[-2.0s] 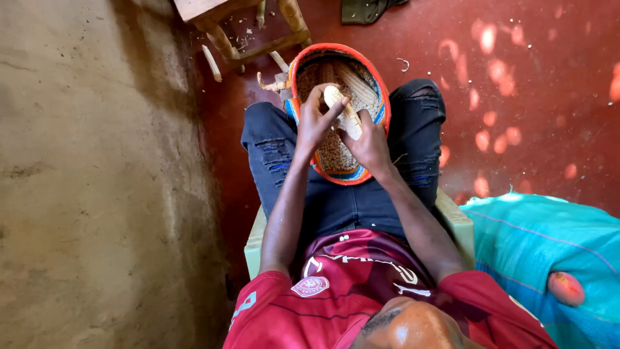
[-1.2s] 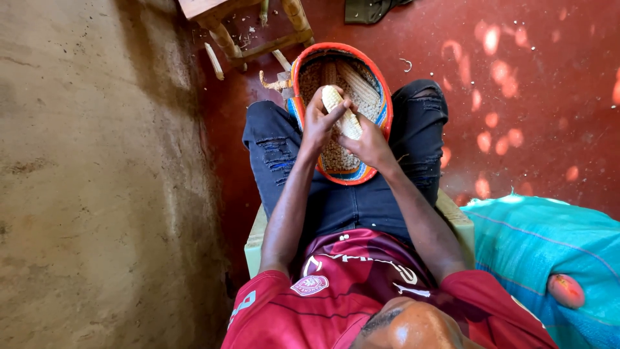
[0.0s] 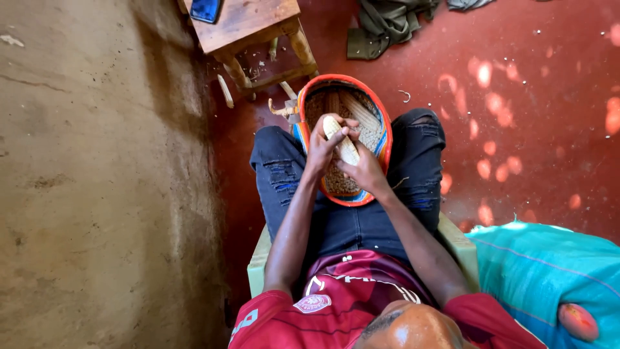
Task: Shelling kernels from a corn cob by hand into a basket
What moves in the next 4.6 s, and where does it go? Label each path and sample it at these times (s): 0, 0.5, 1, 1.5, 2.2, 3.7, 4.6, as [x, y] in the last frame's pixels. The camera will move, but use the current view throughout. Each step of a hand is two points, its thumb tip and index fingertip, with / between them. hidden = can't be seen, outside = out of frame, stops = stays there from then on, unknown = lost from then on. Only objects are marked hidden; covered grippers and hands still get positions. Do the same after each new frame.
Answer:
white corn cob: [342, 142] [348, 145] stops

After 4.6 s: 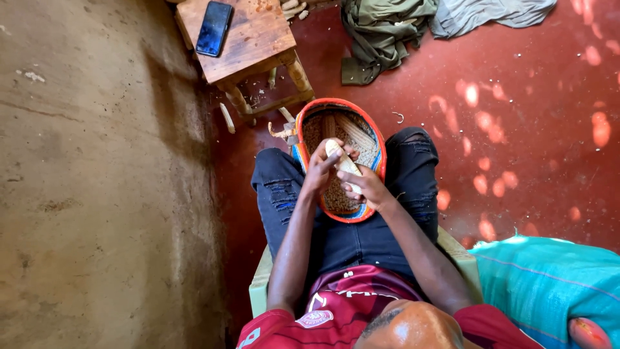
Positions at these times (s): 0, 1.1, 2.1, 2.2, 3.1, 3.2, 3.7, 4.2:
left hand: [342, 150]/[343, 140] [339, 149]/[346, 143] [334, 151]/[339, 133] [334, 146]/[341, 135] [338, 146]/[339, 146] [326, 143]/[341, 143] [346, 149]/[345, 129] [347, 153]/[346, 136]

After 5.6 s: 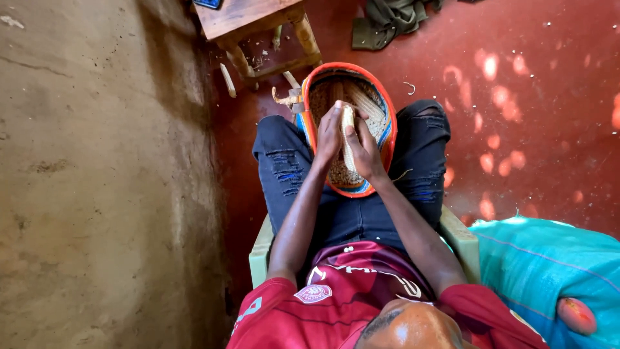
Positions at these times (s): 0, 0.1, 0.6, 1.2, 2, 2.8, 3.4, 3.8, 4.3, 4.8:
left hand: [341, 102]/[359, 111] [346, 102]/[365, 112] [347, 105]/[365, 109] [332, 103]/[351, 113] [343, 108]/[356, 118] [339, 97]/[352, 116] [343, 95]/[354, 117] [333, 86]/[345, 107] [328, 79]/[339, 102] [325, 77]/[337, 96]
right hand: [346, 119]/[346, 107] [345, 114]/[342, 105] [361, 116]/[346, 123] [345, 129]/[336, 119] [362, 121]/[340, 123] [361, 123]/[342, 129] [358, 129]/[352, 145] [356, 130]/[351, 144] [358, 128]/[357, 145] [352, 139]/[346, 146]

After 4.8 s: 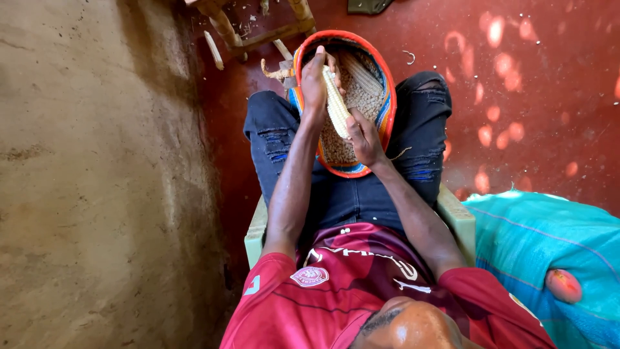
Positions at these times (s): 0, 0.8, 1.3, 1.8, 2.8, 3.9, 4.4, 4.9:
white corn cob: [337, 106] [336, 98] [336, 108] [338, 119] [346, 126] [338, 118] [336, 115] [339, 105]
left hand: [320, 48]/[333, 69] [311, 46]/[324, 65] [322, 53]/[333, 74] [331, 65]/[336, 87] [335, 75]/[352, 86] [314, 65]/[333, 88] [313, 60]/[326, 84] [320, 57]/[335, 71]
right hand: [349, 118]/[343, 125] [366, 99]/[347, 104] [352, 96]/[348, 121] [349, 99]/[342, 121] [340, 88]/[332, 94] [346, 107]/[337, 121] [354, 108]/[347, 126] [343, 119]/[344, 110]

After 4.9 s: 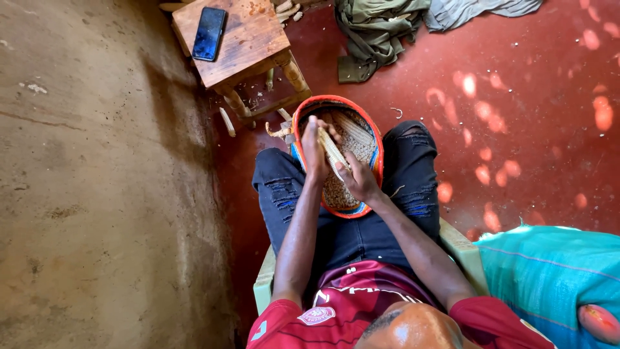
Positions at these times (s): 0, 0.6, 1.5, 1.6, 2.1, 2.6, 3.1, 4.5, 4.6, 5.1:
white corn cob: [332, 153] [331, 152] [334, 154] [334, 154] [339, 160] [342, 165] [339, 165] [333, 160] stops
left hand: [312, 117]/[326, 127] [312, 116]/[322, 123] [316, 122]/[326, 130] [311, 125]/[323, 133] [325, 128]/[343, 137] [326, 131]/[342, 140] [323, 130]/[336, 140] [312, 116]/[328, 138] [315, 116]/[330, 137] [313, 109]/[320, 132]
right hand: [337, 164]/[338, 157] [340, 151]/[336, 159] [339, 143]/[333, 153] [342, 142]/[338, 158] [341, 141]/[333, 151] [335, 137]/[333, 130] [333, 141]/[328, 136] [341, 152]/[331, 155] [344, 149]/[333, 156] [343, 159]/[335, 157]

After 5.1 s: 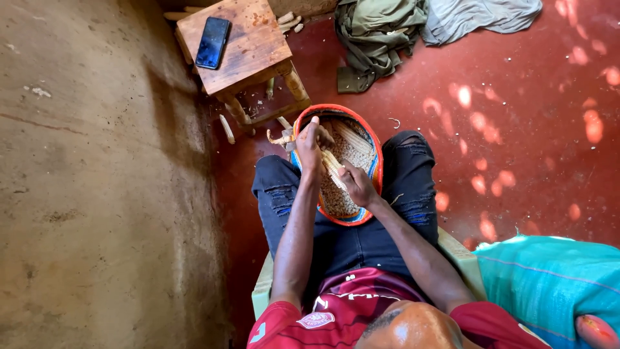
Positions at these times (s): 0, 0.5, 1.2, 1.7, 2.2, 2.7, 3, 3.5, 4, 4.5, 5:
white corn cob: [333, 168] [328, 159] [334, 168] [335, 169] [338, 170] [342, 177] [340, 174] [339, 175] stops
left hand: [315, 118]/[321, 140] [302, 114]/[305, 137] [307, 124]/[320, 136] [316, 127]/[329, 141] [323, 129]/[336, 144] [331, 136]/[350, 146] [326, 138]/[341, 146] [327, 140]/[341, 148] [320, 136]/[337, 149] stops
right hand: [343, 167]/[334, 165] [336, 169]/[338, 166] [345, 163]/[338, 167] [340, 163]/[332, 160] [338, 157]/[334, 168] [341, 152]/[333, 157] [342, 150]/[334, 158] [339, 150]/[332, 153] [336, 145]/[329, 156] [336, 152]/[327, 155] [341, 149]/[335, 156]

